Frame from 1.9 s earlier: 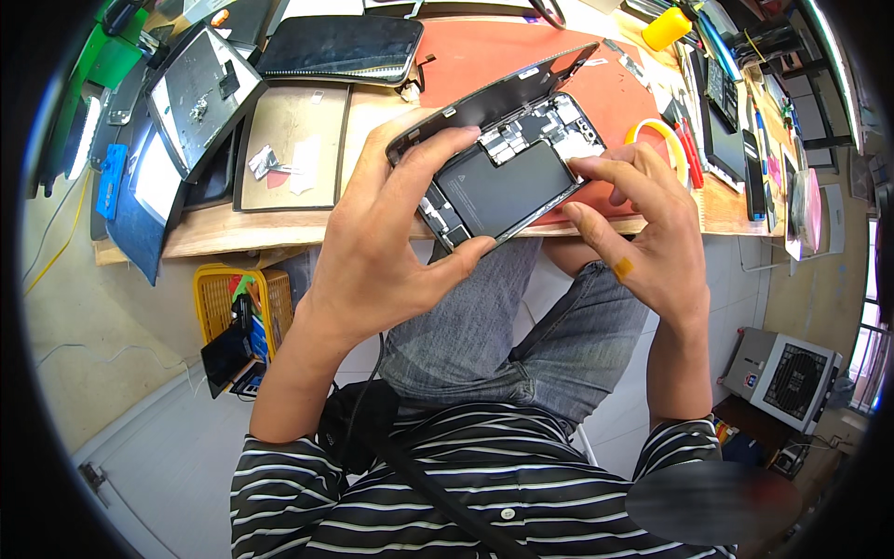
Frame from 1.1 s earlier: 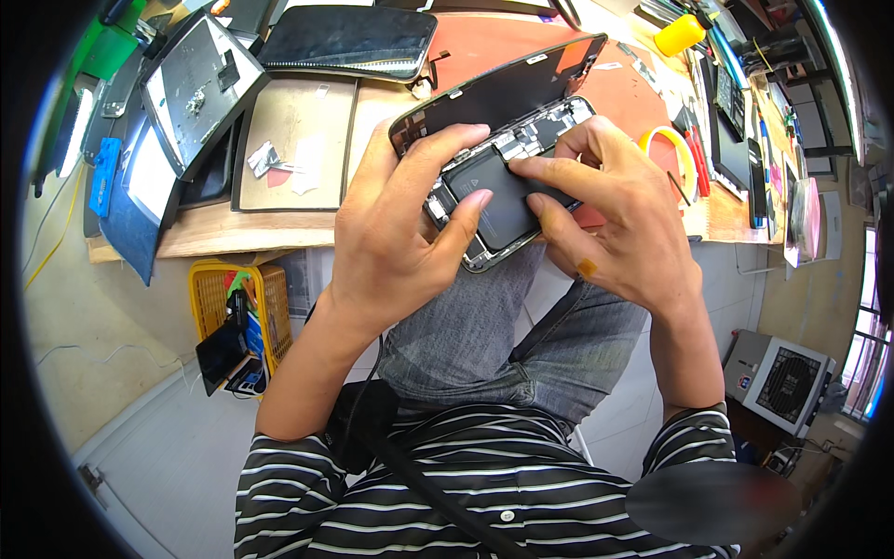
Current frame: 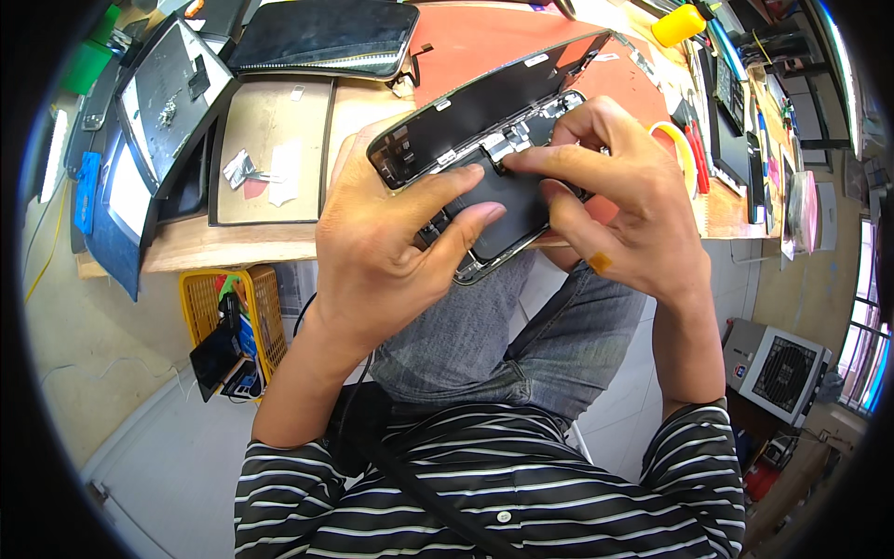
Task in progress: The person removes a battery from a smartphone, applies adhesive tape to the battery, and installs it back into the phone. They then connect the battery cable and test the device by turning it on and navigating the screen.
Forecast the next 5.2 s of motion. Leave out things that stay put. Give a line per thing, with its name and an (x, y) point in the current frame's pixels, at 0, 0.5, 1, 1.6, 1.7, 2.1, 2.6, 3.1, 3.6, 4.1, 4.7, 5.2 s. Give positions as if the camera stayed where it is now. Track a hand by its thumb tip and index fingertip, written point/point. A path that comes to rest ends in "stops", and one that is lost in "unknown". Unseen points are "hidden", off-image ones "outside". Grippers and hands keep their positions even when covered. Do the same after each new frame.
black iPhone with loose screen: (496, 175) (493, 174) (519, 175) (538, 173) (536, 174) (538, 176) (536, 178) (541, 172) (530, 181) (514, 171) (524, 162) (531, 150)
left hand: (479, 213)/(476, 169) (481, 218)/(470, 171) (444, 199)/(460, 148) (432, 211)/(496, 158) (431, 209)/(493, 158) (426, 196)/(491, 155) (441, 200)/(486, 165) (452, 204)/(503, 139) (480, 179)/(437, 87) (436, 121)/(429, 84) (495, 196)/(464, 106) (521, 197)/(530, 80)
right hand: (571, 193)/(525, 158) (566, 188)/(523, 155) (615, 68)/(606, 0) (608, 56)/(562, 41) (607, 60)/(563, 43) (629, 71)/(587, 50) (621, 66)/(582, 56) (595, 57)/(549, 47) (635, 168)/(649, 138) (531, 229)/(531, 173) (488, 232)/(510, 180) (524, 322)/(523, 317)

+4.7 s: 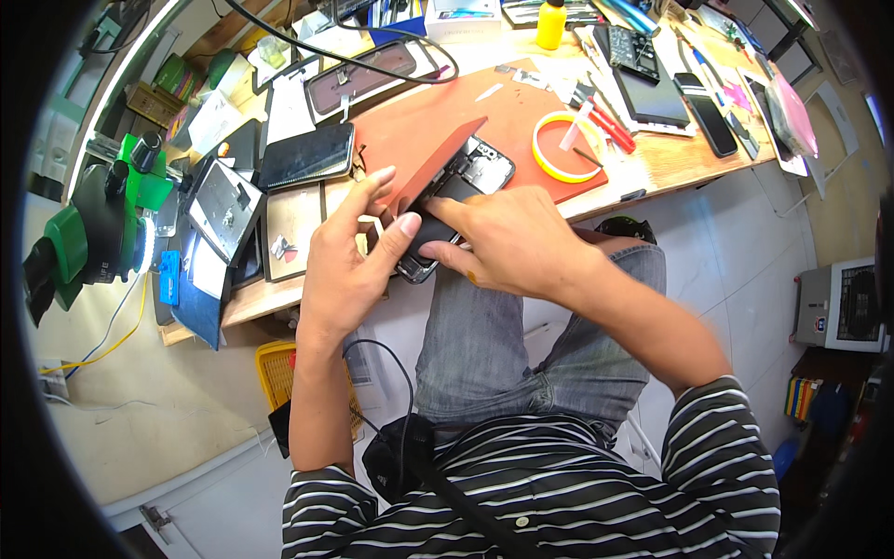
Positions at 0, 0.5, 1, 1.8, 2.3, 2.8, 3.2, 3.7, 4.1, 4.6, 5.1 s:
black iPhone with loose screen: (444, 196) (456, 186) (515, 280) (428, 336) (403, 322) (389, 190) (390, 193) (393, 192) (399, 195) (398, 186) (399, 180)
white tape backing strip: (576, 127) (576, 127) (576, 127) (576, 127) (581, 103) hidden hidden hidden hidden hidden hidden
left hand: (418, 222)/(393, 175) (466, 221)/(434, 140) (541, 303)/(488, 204) (327, 333)/(452, 286) (293, 321)/(419, 273) (290, 179)/(396, 137) (297, 172)/(406, 137) (302, 176)/(408, 141) (315, 182)/(419, 145) (302, 169)/(414, 134) (303, 166)/(409, 133)
right hand: (438, 251)/(448, 211) (536, 331)/(536, 328) (511, 361)/(504, 302) (610, 127)/(609, 104) (585, 114)/(590, 110) outside (580, 138)/(602, 126) (517, 79)/(536, 73) (421, 6)/(437, 3) (547, 125)/(566, 116) (565, 101)/(572, 100)

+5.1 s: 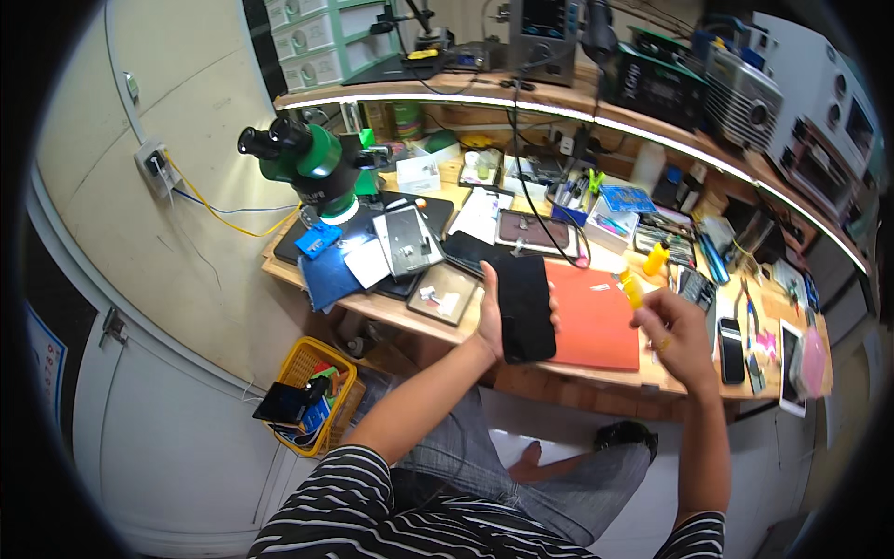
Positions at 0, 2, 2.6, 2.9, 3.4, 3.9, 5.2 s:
black iPhone with loose screen: (525, 309) (142, 224) (176, 202) (247, 145) (354, 98) (186, 240) (172, 189)
small white plastic drawer: (314, 71) (292, 94) (309, 72) stops
left hand: (477, 263)/(547, 286) (113, 229)/(168, 184) (153, 179)/(215, 164) (220, 111)/(320, 119) (254, 80)/(460, 79) (140, 222)/(231, 196) (140, 166)/(204, 160)
right hand: (636, 310)/(640, 311) (298, 108)/(309, 104) (402, 150)/(403, 165) (573, 339)/(567, 346) (524, 108)/(532, 117) (478, 12)/(481, 21) (488, 46)/(489, 48)

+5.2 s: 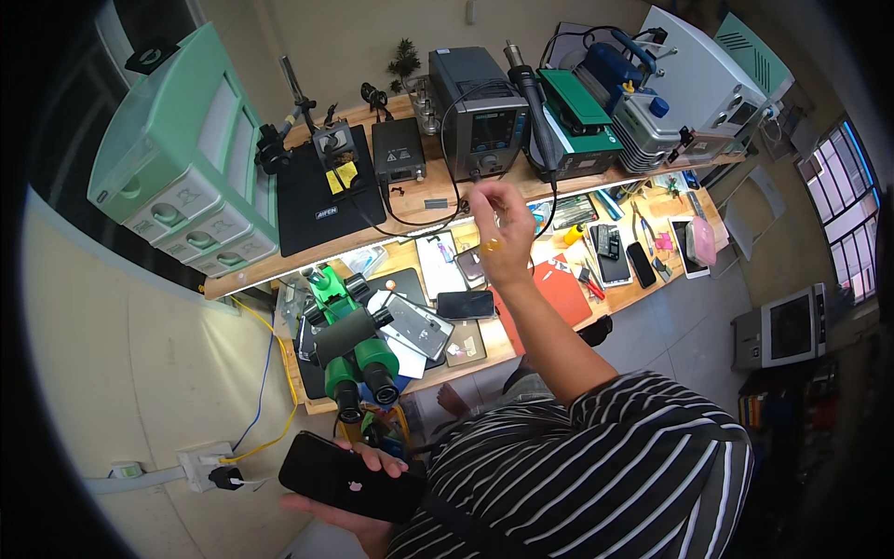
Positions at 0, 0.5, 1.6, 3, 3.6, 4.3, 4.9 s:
black iPhone with loose screen: (352, 481) (363, 447) (404, 451) (430, 439) (425, 456) (615, 339) (587, 347)
black hot air gun cable: (521, 268) (521, 268) (521, 268) (589, 207) (598, 169) hidden hidden
left hand: (277, 499)/(339, 445) (275, 456)/(363, 408) (309, 467)/(408, 408) (328, 447)/(442, 399) (329, 473)/(424, 413) (570, 305)/(620, 329) (557, 334)/(595, 345)
right hand: (472, 196)/(467, 191) (496, 164)/(512, 151) (515, 263)/(486, 282) (592, 136)/(583, 142) (574, 96)/(588, 102) (642, 302)/(648, 297) (646, 274)/(664, 261)

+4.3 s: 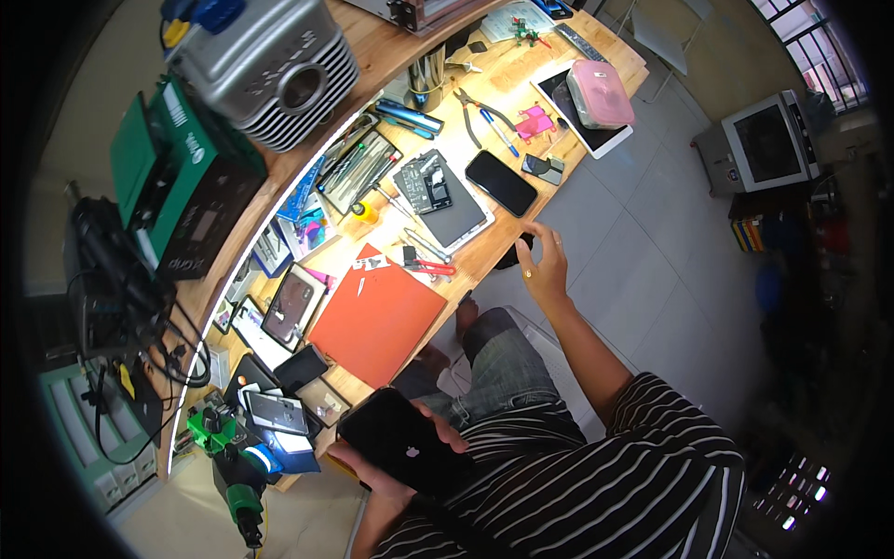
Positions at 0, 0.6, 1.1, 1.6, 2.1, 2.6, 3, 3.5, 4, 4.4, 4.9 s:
black iPhone with loose screen: (407, 446) (443, 372) (484, 433) (496, 405) (527, 429) (521, 449) (515, 450) (529, 448) (528, 449) (532, 448) (528, 433)
left hand: (309, 447)/(424, 412) (388, 385)/(461, 354) (432, 450)/(486, 414) (444, 419)/(508, 387) (480, 455)/(533, 407) (479, 475)/(524, 432) (472, 470)/(519, 436) (484, 471)/(535, 432) (484, 471)/(534, 433) (487, 470)/(536, 431) (480, 452)/(535, 413)
right hand: (521, 244)/(530, 230) (515, 196)/(534, 165) (530, 207)/(541, 180) (528, 353)/(522, 345) (533, 430)/(514, 419) (520, 428)/(514, 422) (526, 419)/(522, 415) (539, 413)/(531, 409) (549, 414)/(543, 413) (551, 411)/(546, 410) (557, 414)/(548, 406)

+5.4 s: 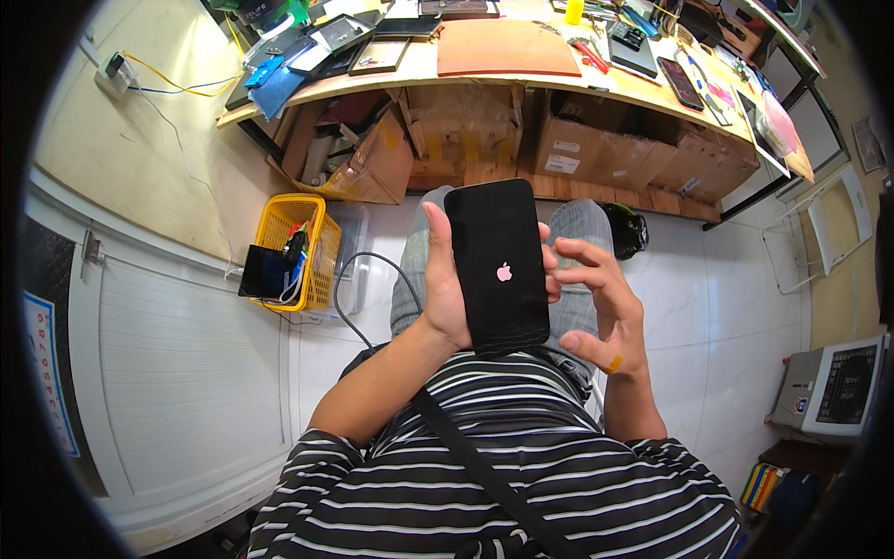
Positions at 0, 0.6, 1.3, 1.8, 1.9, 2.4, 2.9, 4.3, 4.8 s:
black iPhone with loose screen: (500, 267) (498, 268) (504, 257) (496, 260) (499, 263) (542, 271) (571, 247) (573, 254) (580, 256)
left hand: (413, 205)/(542, 227) (408, 206)/(538, 227) (523, 295)/(521, 225) (430, 226)/(519, 213) (417, 214)/(523, 213) (484, 196)/(577, 225) (575, 254)/(544, 208) (592, 263)/(566, 191) (582, 285)/(573, 194)
right hand: (554, 348)/(558, 282) (527, 374)/(546, 268) (515, 358)/(538, 254) (535, 336)/(557, 251) (572, 296)/(562, 266) (600, 261)/(508, 274) (597, 267)/(547, 257) (589, 297)/(555, 238) (585, 315)/(553, 242)

